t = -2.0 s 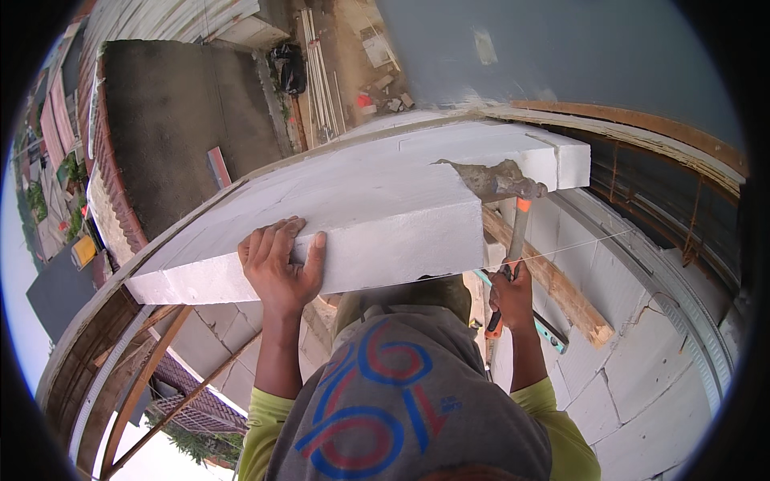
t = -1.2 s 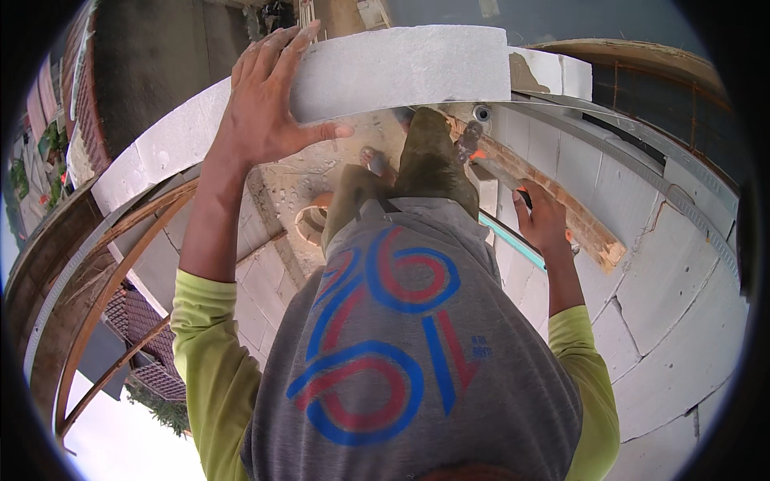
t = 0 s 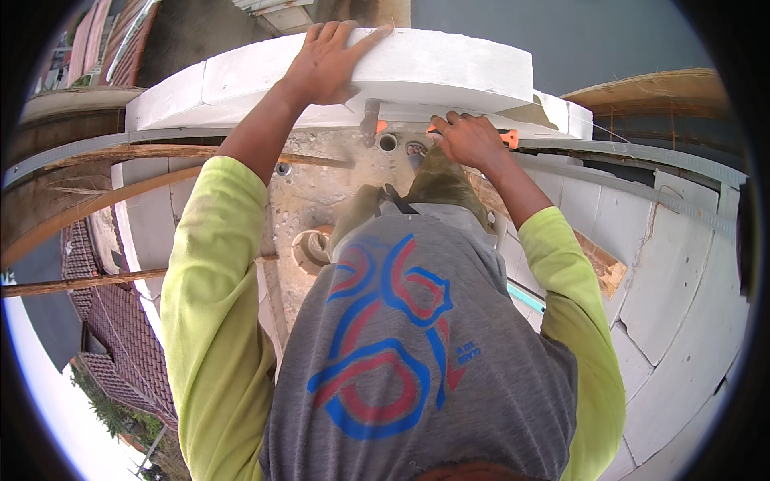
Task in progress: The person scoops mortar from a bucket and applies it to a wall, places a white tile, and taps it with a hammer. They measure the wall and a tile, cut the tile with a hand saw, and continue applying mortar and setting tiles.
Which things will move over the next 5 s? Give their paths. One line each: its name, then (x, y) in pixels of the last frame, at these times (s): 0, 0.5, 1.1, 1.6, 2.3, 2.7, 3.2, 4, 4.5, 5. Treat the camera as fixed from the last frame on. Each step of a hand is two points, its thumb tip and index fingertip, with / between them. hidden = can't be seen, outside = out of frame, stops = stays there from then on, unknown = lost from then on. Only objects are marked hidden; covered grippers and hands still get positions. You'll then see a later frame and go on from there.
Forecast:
hammer with orange and black handle: (423, 130) (380, 133) (371, 124) (501, 118) (253, 50) (245, 51) (250, 47) (501, 73) (499, 148) (515, 170)
left hand: (353, 76)/(392, 30) (354, 79)/(394, 30) (357, 79)/(396, 29) (371, 57)/(301, 36) (315, 62)/(285, 97) (315, 61)/(285, 99) (312, 65)/(282, 98) (308, 63)/(274, 102) (303, 64)/(271, 101) (296, 68)/(276, 88)
right hand: (438, 146)/(437, 127) (387, 135)/(389, 121) (377, 134)/(383, 118) (513, 138)/(511, 133) (296, 34)/(253, 36) (288, 43)/(246, 41) (284, 51)/(250, 42) (519, 104)/(521, 87) (509, 162)/(506, 143) (526, 183)/(528, 170)

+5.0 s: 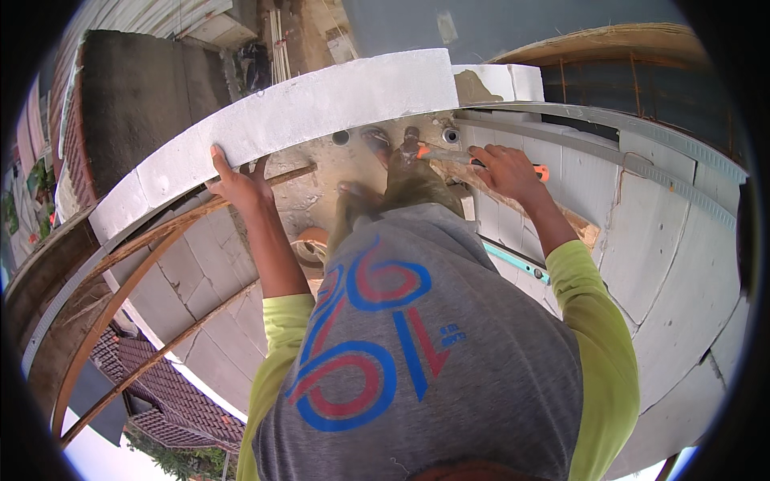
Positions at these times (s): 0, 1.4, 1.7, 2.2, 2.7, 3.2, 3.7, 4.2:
hammer with orange and black handle: (463, 156) (515, 184) (429, 176) (242, 134) (238, 127) (233, 122) hidden hidden
left hand: (216, 145)/(209, 158) (217, 151)/(211, 162) (212, 169)/(209, 172) (351, 246)/(347, 241) (368, 253)/(374, 254) (393, 288)/(402, 274) (410, 312)/(403, 299) (397, 344)/(399, 328)
right hand: (477, 168)/(477, 153) (523, 203)/(532, 198) (458, 183)/(466, 168) (280, 121)/(279, 100) (285, 80)/(281, 48) (247, 75)/(238, 34) (245, 250)/(237, 241) (295, 303)/(291, 299)

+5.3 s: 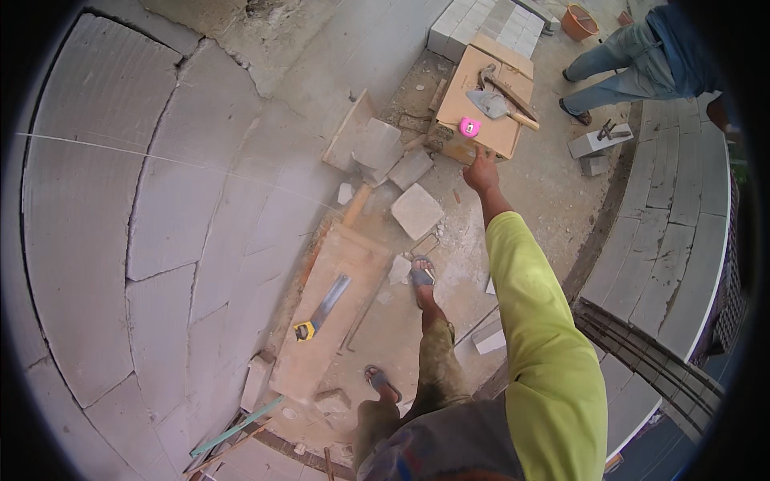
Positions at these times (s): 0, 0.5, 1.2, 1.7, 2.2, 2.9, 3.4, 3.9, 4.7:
tape measure with yellow blade: (469, 126) (449, 181) outside outside outside outside outside outside outside
left hand: (348, 430)/(342, 428) (380, 437)/(368, 433) (351, 479)/(336, 470) outside outside outside outside stops
right hand: (467, 169)/(479, 146) (444, 185)/(448, 169) (347, 470)/(349, 461) outside outside outside (213, 475)/(214, 474) stops

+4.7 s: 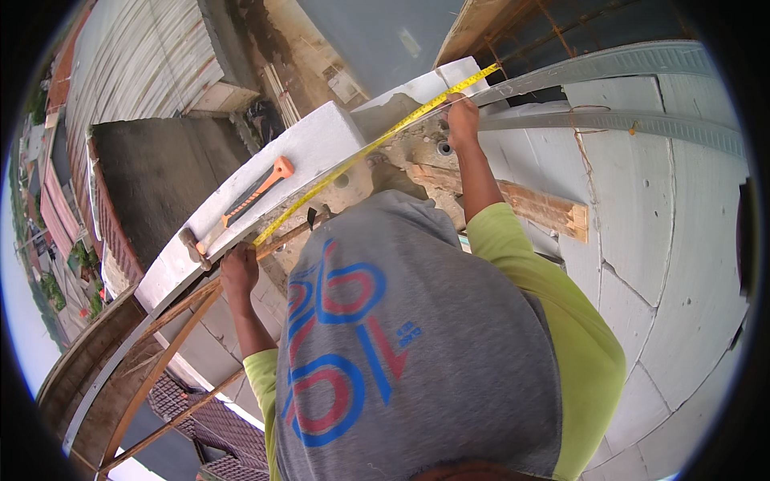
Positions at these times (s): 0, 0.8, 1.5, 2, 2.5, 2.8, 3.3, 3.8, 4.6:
tape measure with yellow blade: (253, 245) (274, 282) (403, 342) (500, 295) (468, 342) (480, 380) (476, 381) (467, 404) hidden
left hand: (251, 248)/(249, 247) (278, 281)/(276, 282) (404, 343)/(406, 337) (493, 301)/(496, 289) (467, 348)/(467, 342) (478, 384)/(476, 380) (476, 386)/(474, 377) (473, 402)/(468, 400) unknown
right hand: (448, 94)/(443, 96) (454, 115)/(449, 115) (353, 284)/(354, 274) (355, 347)/(365, 337) (353, 361)/(350, 357) (391, 414)/(389, 412) (409, 418)/(409, 415) (471, 430)/(470, 429) (481, 419)/(479, 417)

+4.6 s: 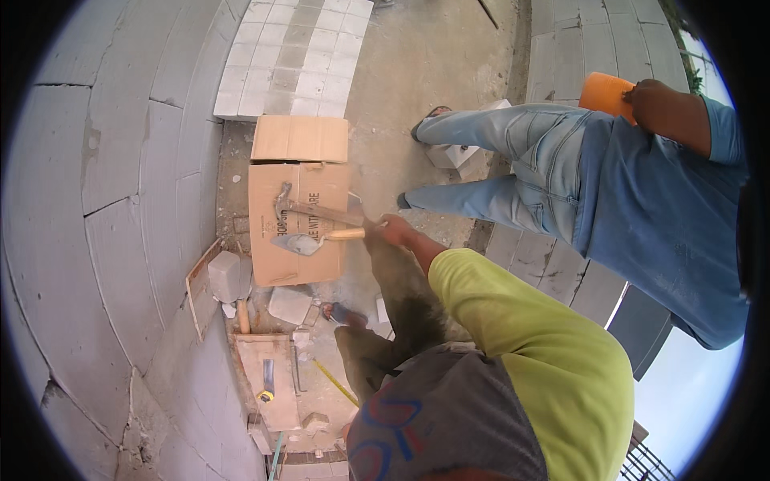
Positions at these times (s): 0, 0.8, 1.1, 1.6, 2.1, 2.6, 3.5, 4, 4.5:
tape measure with yellow blade: hidden hidden hidden hidden hidden (311, 431) (315, 463) (343, 470) (327, 423)
long white concrete block: (345, 60) (344, 62) (347, 65) (359, 70) (373, 121) (382, 272) (373, 375) (342, 382) (343, 377)
right hand: (377, 226)/(380, 222) (331, 112)/(337, 113) (345, 110)/(350, 116) (357, 123)/(392, 100) (376, 170)/(400, 139) (383, 315)/(404, 287) (368, 394)/(387, 380) (325, 393)/(349, 386) (343, 375)/(369, 365)

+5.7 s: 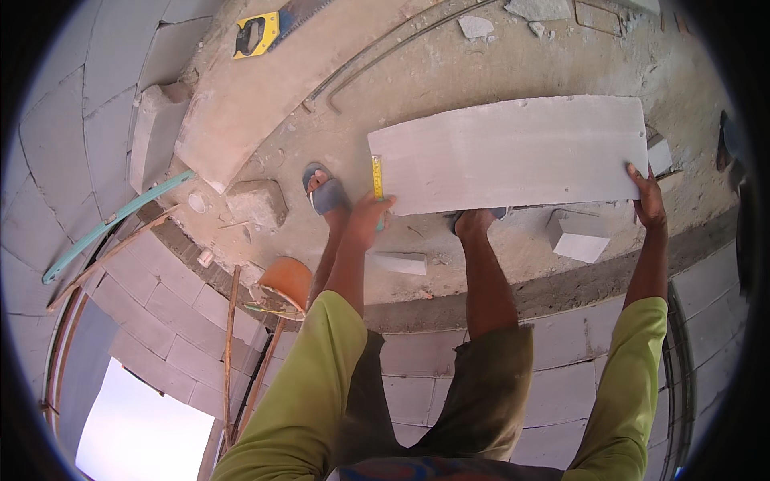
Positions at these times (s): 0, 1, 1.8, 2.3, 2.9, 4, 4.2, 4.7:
tape measure with yellow blade: (380, 214) (353, 183) (322, 161) (328, 146) (325, 145) (317, 147) (316, 150) (356, 217)
long white concrete block: (511, 154) (446, 117) stops
left hand: (393, 197)/(385, 198) (359, 192)/(355, 174) (327, 162)/(332, 162) (332, 146)/(339, 147) (329, 145)/(334, 147) (324, 139)/(326, 141) (324, 141)/(326, 144) (364, 211)/(366, 210)
right hand: (629, 162)/(628, 152) (374, 179)/(380, 167) (443, 88)/(447, 78) (467, 64)/(469, 57) (497, 74)/(495, 56) (484, 60)/(478, 47) (484, 62)/(477, 51) (512, 167)/(511, 160)

